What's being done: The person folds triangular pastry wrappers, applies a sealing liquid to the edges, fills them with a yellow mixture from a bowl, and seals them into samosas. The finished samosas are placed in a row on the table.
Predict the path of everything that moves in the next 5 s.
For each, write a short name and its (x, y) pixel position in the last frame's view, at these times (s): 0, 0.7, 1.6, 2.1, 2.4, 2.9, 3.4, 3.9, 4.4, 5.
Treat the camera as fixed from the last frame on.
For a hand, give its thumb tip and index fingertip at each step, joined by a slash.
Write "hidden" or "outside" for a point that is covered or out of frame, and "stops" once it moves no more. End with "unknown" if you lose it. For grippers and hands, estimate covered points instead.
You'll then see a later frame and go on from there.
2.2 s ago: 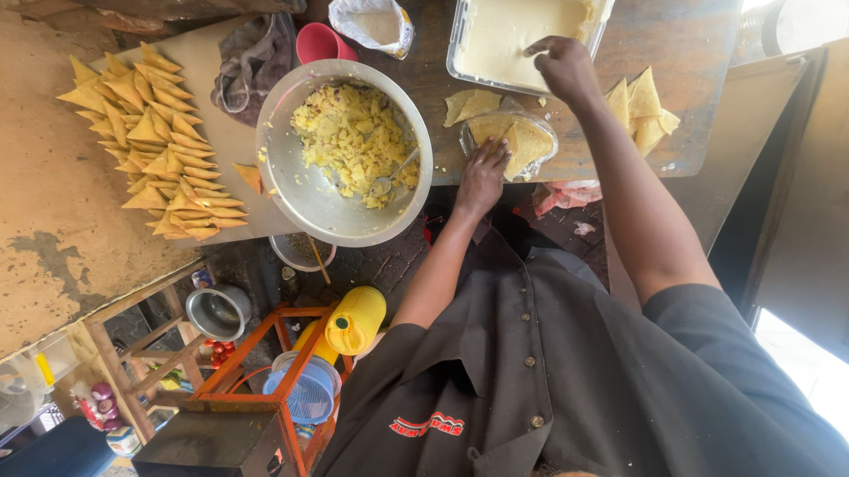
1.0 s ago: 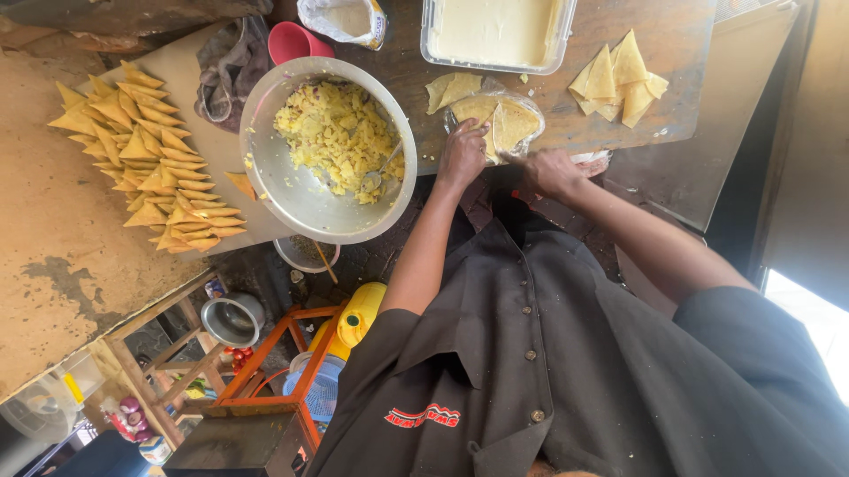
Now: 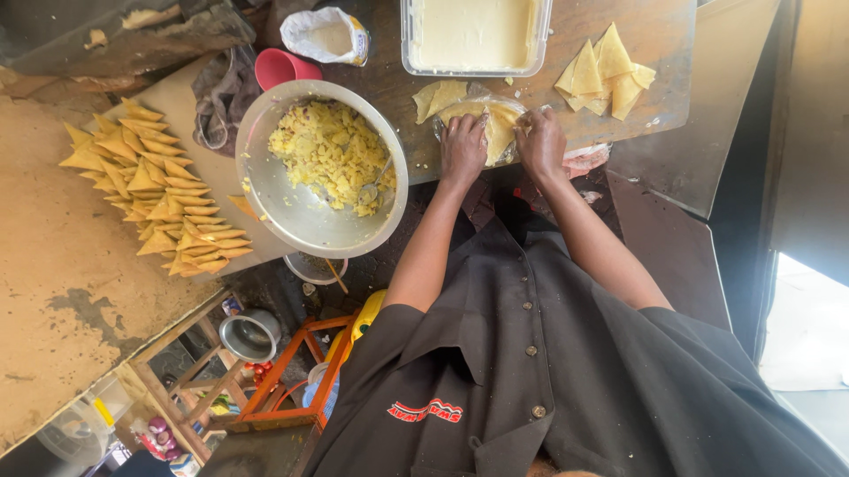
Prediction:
triangular pastry wrapper: (499, 130) (486, 133) (610, 78) stops
triangular pastry wrapper: hidden (506, 119) (479, 126) (479, 120) (480, 123) (467, 173) (487, 148) (486, 148) (491, 141) (487, 153)
left hand: (480, 136)/(483, 117) (476, 112)/(470, 109) (482, 144)/(481, 140) (487, 155)/(485, 138) (468, 151)/(466, 126) (440, 172)/(445, 160) (465, 158)/(472, 147) (478, 172)/(481, 157) (482, 164)/(481, 164) (465, 161)/(471, 167)
right hand: (516, 130)/(524, 123) (490, 162)/(499, 147) (523, 141)/(527, 127) (508, 142)/(512, 137) (473, 155)/(472, 143) (483, 177)/(487, 159) (514, 139)/(506, 123) (502, 128)/(482, 111) (482, 51)/(479, 46) (509, 160)/(494, 129)

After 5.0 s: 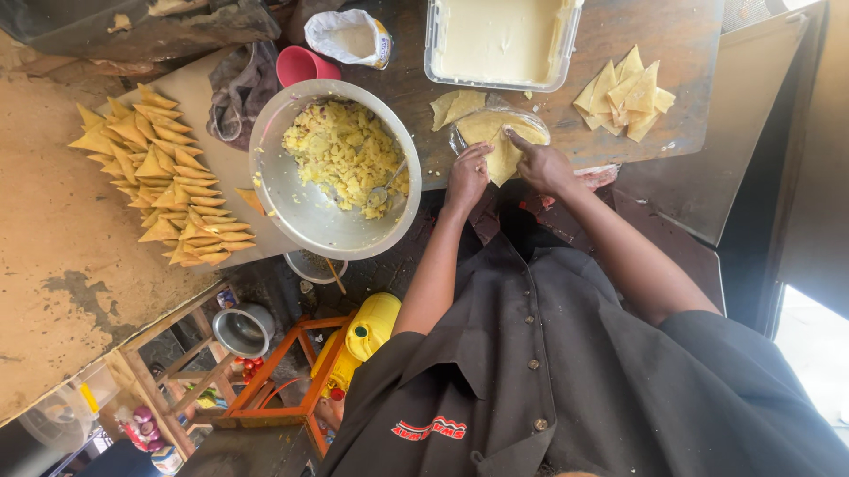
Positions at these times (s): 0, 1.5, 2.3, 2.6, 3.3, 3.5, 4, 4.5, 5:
triangular pastry wrapper: (503, 155) (509, 148) (515, 130) (616, 92) (607, 93) stops
left hand: (480, 162)/(486, 168) (496, 136)/(495, 127) (467, 149)/(471, 139) (471, 156)/(473, 143) (500, 163)/(500, 156) (505, 159)/(506, 152) (510, 160)/(510, 154) (510, 160)/(509, 152) (500, 165)/(484, 140)
right hand: (525, 164)/(511, 132) (525, 151)/(526, 141) (531, 145)/(535, 140) (593, 124)/(598, 109) (534, 141)/(541, 135) (533, 142)/(541, 135) (533, 138)/(542, 135) (528, 148)/(536, 138) (495, 156)/(499, 150)

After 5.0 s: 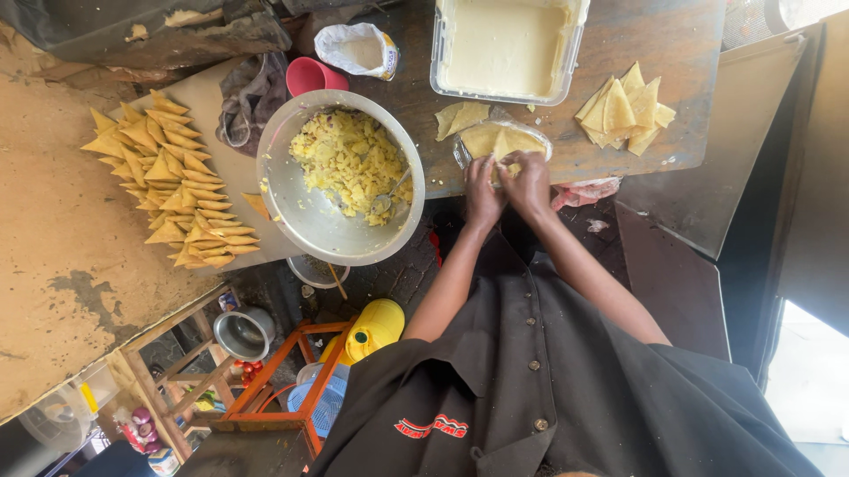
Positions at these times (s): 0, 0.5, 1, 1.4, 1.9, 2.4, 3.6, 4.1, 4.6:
triangular pastry wrapper: (504, 148) (468, 188) (497, 160) (499, 165) (508, 157) (502, 161) (521, 155) (537, 156) (539, 164)
left hand: (507, 175)/(492, 151) (455, 194)/(456, 183) (476, 172)/(475, 153) (491, 179)/(497, 160) (498, 185)/(495, 157) (485, 176)/(493, 163) (481, 159)/(488, 155) (498, 155)/(503, 158) (497, 154)/(503, 135)
right hand: (503, 167)/(506, 160) (478, 204)/(474, 171) (524, 160)/(528, 141) (506, 165)/(495, 139) (511, 62)/(499, 41) (522, 140)/(517, 143) (515, 181)/(502, 154) (526, 161)/(519, 133) (537, 141)/(548, 132)

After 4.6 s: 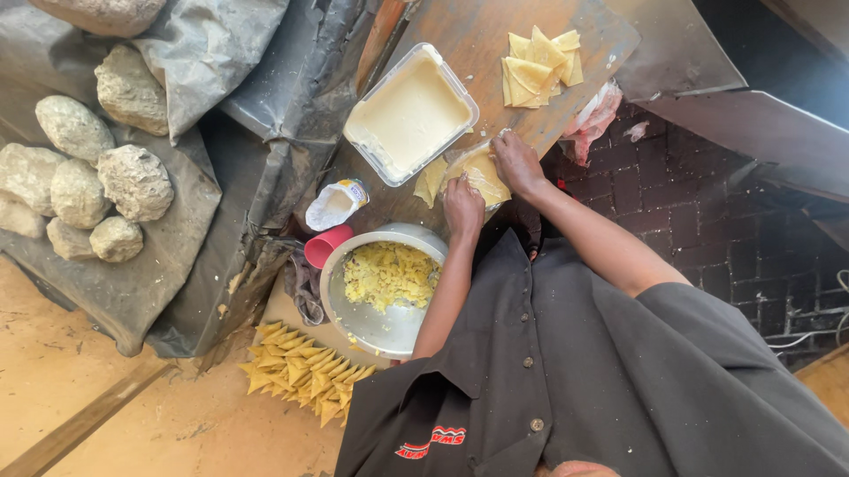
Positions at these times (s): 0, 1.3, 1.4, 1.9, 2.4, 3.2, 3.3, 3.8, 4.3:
triangular pastry wrapper: (487, 179) (490, 178) (489, 175) (493, 189) (537, 84) stops
triangular pastry wrapper: hidden hidden hidden (473, 180) (473, 180) (450, 215) (441, 214) (418, 233) (425, 223)
left hand: (471, 189)/(466, 172) (480, 157)/(473, 160) (478, 157)/(473, 160) (473, 189)/(471, 188) (479, 202)/(477, 200) (476, 207)/(458, 193) (474, 206)/(453, 191) (448, 207)/(443, 196) (454, 209)/(448, 201)
right hand: (493, 157)/(495, 145) (507, 187)/(494, 176) (509, 194)/(496, 181) (510, 183)/(512, 174) (522, 167)/(514, 157) (474, 206)/(475, 196) (463, 207)/(466, 199) (477, 202)/(471, 187) (492, 175)/(480, 162)

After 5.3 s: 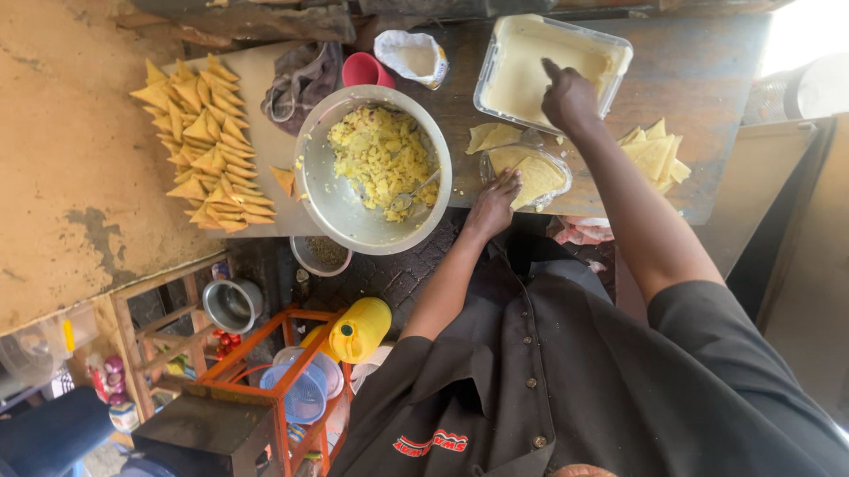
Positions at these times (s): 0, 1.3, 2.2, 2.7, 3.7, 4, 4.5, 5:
triangular pastry wrapper: (535, 180) (522, 189) (533, 182) (539, 185) (638, 162) stops
triangular pastry wrapper: hidden hidden hidden (561, 188) (561, 188) (561, 188) (551, 181) (538, 171)
left hand: (504, 202)/(521, 183) (497, 193)/(507, 186) (515, 181)/(520, 165) (522, 166)/(523, 164) (507, 201)/(509, 196) (510, 202)/(513, 197) (527, 206)/(527, 197) (538, 193)/(537, 185)
right hand: (553, 92)/(546, 66) (539, 201)/(521, 175) (548, 186)/(557, 179) (523, 219)/(522, 196) (557, 197)/(565, 187) (560, 197)/(566, 191) (552, 189)/(556, 188) (550, 187)/(544, 179)

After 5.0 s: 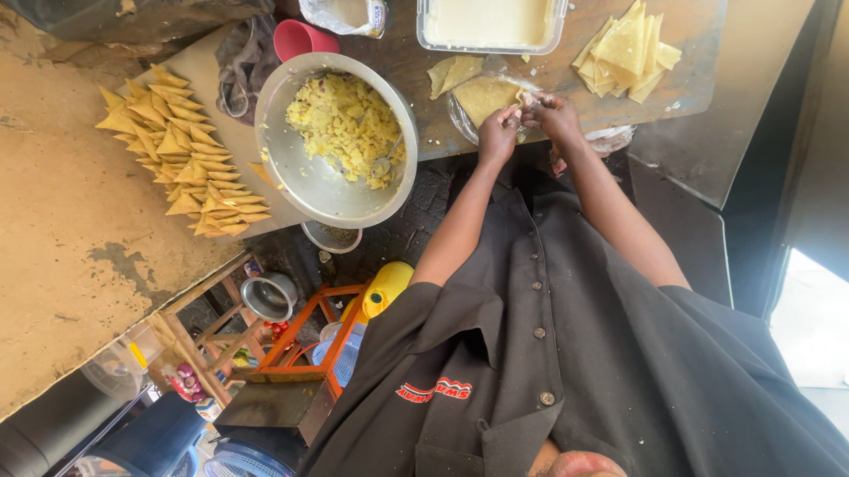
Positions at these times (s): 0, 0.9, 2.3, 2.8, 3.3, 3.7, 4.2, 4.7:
triangular pastry wrapper: (487, 99) (495, 110) (483, 123) (478, 124) (469, 129) (476, 129) (480, 118) (482, 128)
left hand: (520, 115)/(517, 106) (458, 124)/(462, 117) (465, 130)/(464, 124) (489, 141)/(491, 123) (491, 147)/(492, 146) (487, 144)/(490, 134) (490, 126)/(484, 100) (482, 135)/(484, 115)
right hand: (531, 106)/(523, 98) (548, 109)/(551, 107) (530, 114)/(525, 93) (536, 124)/(516, 106) (513, 110)/(486, 89) (508, 28)/(492, 1) (522, 36)/(505, 13) (514, 131)/(499, 112)

